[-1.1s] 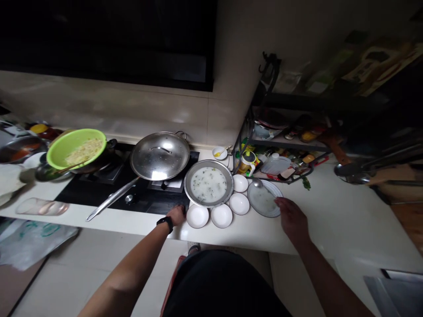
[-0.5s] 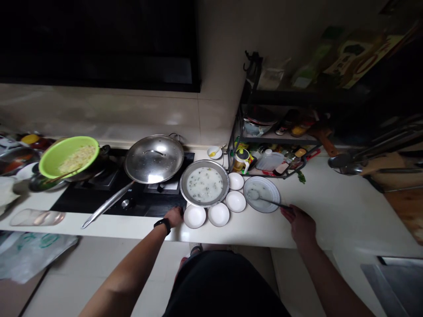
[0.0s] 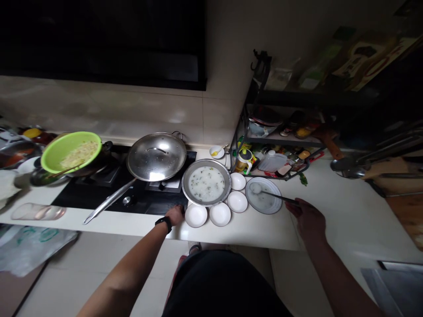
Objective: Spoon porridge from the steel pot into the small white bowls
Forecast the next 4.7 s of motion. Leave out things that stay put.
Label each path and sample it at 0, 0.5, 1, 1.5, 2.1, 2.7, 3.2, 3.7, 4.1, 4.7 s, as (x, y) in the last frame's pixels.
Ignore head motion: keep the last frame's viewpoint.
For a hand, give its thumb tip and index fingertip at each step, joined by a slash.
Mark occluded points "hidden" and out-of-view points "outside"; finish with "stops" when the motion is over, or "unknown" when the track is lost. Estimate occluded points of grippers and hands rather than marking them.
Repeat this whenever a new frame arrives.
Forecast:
long-handled metal spoon: (273, 195) (232, 189) (233, 187) (272, 201) (275, 199) (238, 189) (228, 189) (275, 202) (272, 205) (276, 198)
right hand: (297, 199)/(298, 202) (248, 184)/(247, 187) (244, 202)/(236, 198) (287, 205)/(285, 205) (298, 204)/(299, 208) (255, 185)/(256, 188) (240, 206)/(230, 202) (288, 206)/(286, 205) (293, 207)/(294, 210) (299, 201)/(300, 205)

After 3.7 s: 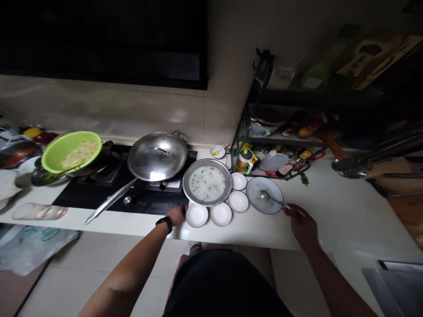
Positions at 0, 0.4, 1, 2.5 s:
right hand: (290, 206)/(287, 205) (294, 208)/(295, 210) (301, 202)/(301, 205) (284, 204)/(282, 202)

